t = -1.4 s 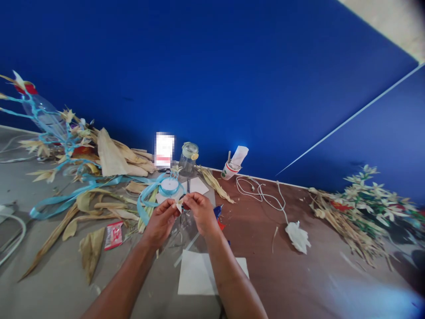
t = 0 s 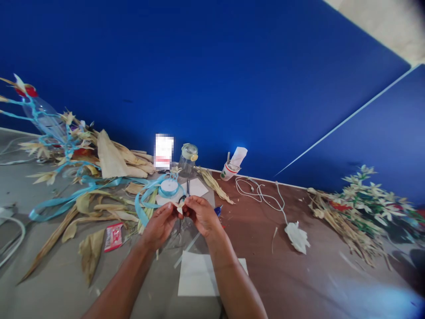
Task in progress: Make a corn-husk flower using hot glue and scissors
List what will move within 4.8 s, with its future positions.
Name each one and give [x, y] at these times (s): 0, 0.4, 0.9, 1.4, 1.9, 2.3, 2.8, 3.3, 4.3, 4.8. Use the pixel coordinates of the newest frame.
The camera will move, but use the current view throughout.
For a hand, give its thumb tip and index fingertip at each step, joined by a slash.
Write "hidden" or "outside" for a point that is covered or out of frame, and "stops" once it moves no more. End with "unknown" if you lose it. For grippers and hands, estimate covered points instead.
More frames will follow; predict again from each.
left hand: [173, 205]/[179, 209] [180, 212]/[182, 211] [177, 208]/[179, 211] [173, 203]/[172, 210] [175, 204]/[176, 215] [178, 207]/[180, 213] stops
right hand: [184, 200]/[186, 206] [184, 201]/[186, 207] [186, 198]/[185, 207] [176, 206]/[177, 205] [175, 208]/[177, 206] [176, 207]/[181, 207] [178, 207]/[181, 208] [177, 206]/[181, 208] [184, 200]/[186, 205] [182, 201]/[185, 207]

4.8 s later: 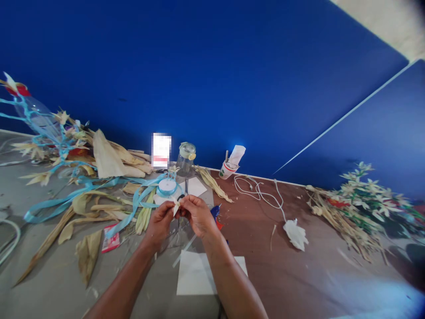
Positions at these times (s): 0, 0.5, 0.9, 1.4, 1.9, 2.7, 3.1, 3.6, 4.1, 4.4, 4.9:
small corn-husk flower on a stick: [177, 206] [174, 203] [174, 203] [166, 200] [154, 194] [151, 195] [147, 194] [149, 195] [151, 196] [156, 197] [159, 199]
left hand: [177, 208]/[176, 210] [175, 206]/[175, 209] [175, 207]/[176, 208] [169, 203]/[170, 202] [160, 198]/[157, 198] [156, 198]/[155, 198] [155, 196]/[154, 198] [154, 196]/[157, 199] [156, 197]/[158, 200] [161, 198]/[160, 204] [165, 201]/[165, 206]
right hand: [180, 201]/[182, 206] [191, 189]/[187, 198] [186, 198]/[190, 197] [196, 188]/[198, 202] [193, 190]/[190, 189] [183, 198]/[176, 197] [174, 202]/[173, 201] [172, 206]/[165, 205] [190, 189]/[185, 190] [196, 184]/[193, 187] [203, 183]/[208, 175]

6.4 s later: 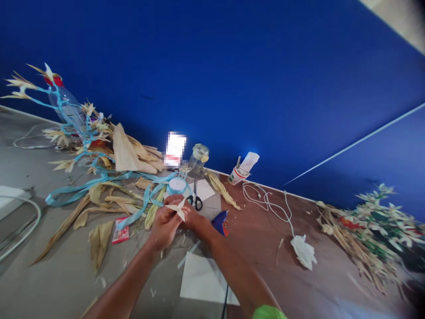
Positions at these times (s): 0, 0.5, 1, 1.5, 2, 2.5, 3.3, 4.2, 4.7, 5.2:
small corn-husk flower on a stick: [179, 209] [167, 203] [170, 198] [177, 200] [177, 200] [175, 201] [180, 203] stops
pale green corn husk: [153, 211] [158, 205] [197, 186] [187, 188] [192, 189] [193, 192] [196, 196] [196, 199] [196, 201] [191, 198]
left hand: [187, 212]/[186, 216] [174, 205]/[174, 206] [175, 200]/[176, 201] [185, 203]/[181, 204] [184, 204]/[181, 207] [184, 201]/[182, 205] [185, 204]/[182, 209] [187, 205]/[185, 206] [185, 205]/[184, 207] [189, 208]/[181, 211]
right hand: [166, 215]/[163, 211] [157, 213]/[153, 210] [204, 188]/[204, 185] [195, 203]/[187, 202] [191, 202]/[191, 202] [194, 201]/[194, 203] [196, 199]/[197, 198] [202, 200]/[204, 203] [202, 197]/[203, 202] [190, 203]/[190, 207]

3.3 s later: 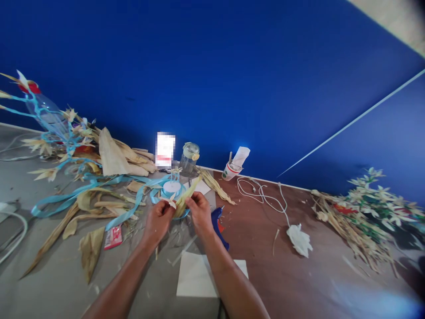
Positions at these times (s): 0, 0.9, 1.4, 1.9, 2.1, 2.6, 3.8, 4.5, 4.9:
small corn-husk flower on a stick: [171, 203] [170, 202] [172, 203] [173, 203] [169, 201] [162, 196] [154, 192] [159, 193] [166, 197]
pale green corn husk: [186, 195] [185, 198] [186, 200] [180, 197] [177, 201] [171, 207] [171, 204] [171, 208] [175, 210]
narrow pale green husk piece: hidden hidden hidden hidden hidden hidden [196, 193] [196, 178] [196, 178]
left hand: [177, 204]/[174, 209] [178, 204]/[177, 205] [177, 205]/[176, 207] [181, 207]/[172, 211] [177, 203]/[174, 205] [171, 198]/[169, 202] [164, 195]/[162, 199] [167, 197]/[163, 202] [172, 199]/[172, 201]
right hand: [186, 198]/[188, 197] [193, 198]/[195, 201] [192, 195]/[195, 200] [180, 203]/[181, 207] [180, 203]/[183, 206] [186, 201]/[187, 206] [190, 197]/[188, 196] [209, 189]/[211, 186] [176, 212]/[177, 211]

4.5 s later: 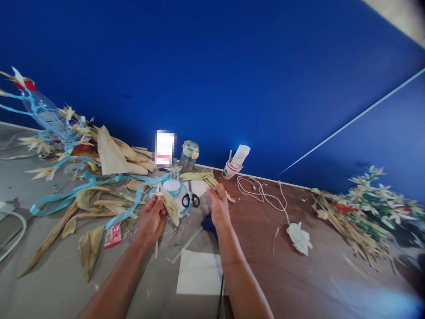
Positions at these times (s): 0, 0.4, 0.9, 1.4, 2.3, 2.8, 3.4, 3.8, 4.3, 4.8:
small corn-husk flower on a stick: [159, 191] [165, 196] [173, 200] [172, 201] [161, 195] [149, 192] [167, 200] [172, 204] [171, 202] [175, 206]
pale green corn husk: [171, 206] [175, 208] [188, 193] [188, 199] [186, 203] [237, 185] [187, 198] [190, 199] [184, 205] [186, 206]
left hand: [167, 195]/[163, 201] [172, 197]/[172, 199] [179, 203]/[177, 206] [178, 202]/[176, 207] [171, 198]/[168, 201] [161, 194]/[154, 199] [174, 201]/[173, 205] [178, 203]/[178, 208] [180, 203]/[178, 210] [187, 209]/[182, 211]
right hand: [209, 187]/[211, 184] [176, 210]/[176, 210] [190, 197]/[193, 198] [185, 199]/[185, 198] [182, 204]/[184, 210] [239, 187]/[236, 194] [183, 200]/[183, 202] [188, 199]/[187, 205] [192, 195]/[194, 203] [194, 194]/[197, 204]

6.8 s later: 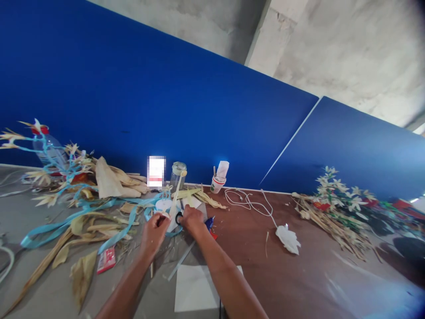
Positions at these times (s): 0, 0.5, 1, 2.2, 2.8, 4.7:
small corn-husk flower on a stick: [164, 214] [163, 213] [164, 214] [170, 215] [157, 212] [149, 209]
pale green corn husk: [175, 199] [174, 197] [172, 198] [180, 199] [170, 196] [155, 204]
left hand: [171, 216]/[168, 222] [170, 216]/[166, 223] [170, 215]/[165, 224] [180, 217]/[175, 223] [162, 212]/[161, 219] [158, 208]/[156, 216]
right hand: [182, 218]/[186, 211] [184, 221]/[186, 216] [184, 218]/[187, 210] [177, 211]/[183, 203] [177, 216]/[179, 210] [172, 232]/[172, 226]

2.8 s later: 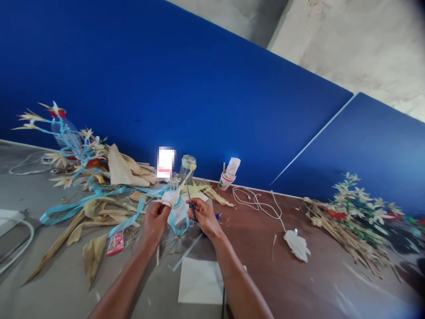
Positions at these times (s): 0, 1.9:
pale green corn husk: [179, 189] [164, 195]
black-handled scissors: [192, 205] [183, 213]
right hand: [186, 209]/[187, 203] [179, 224]/[179, 218]

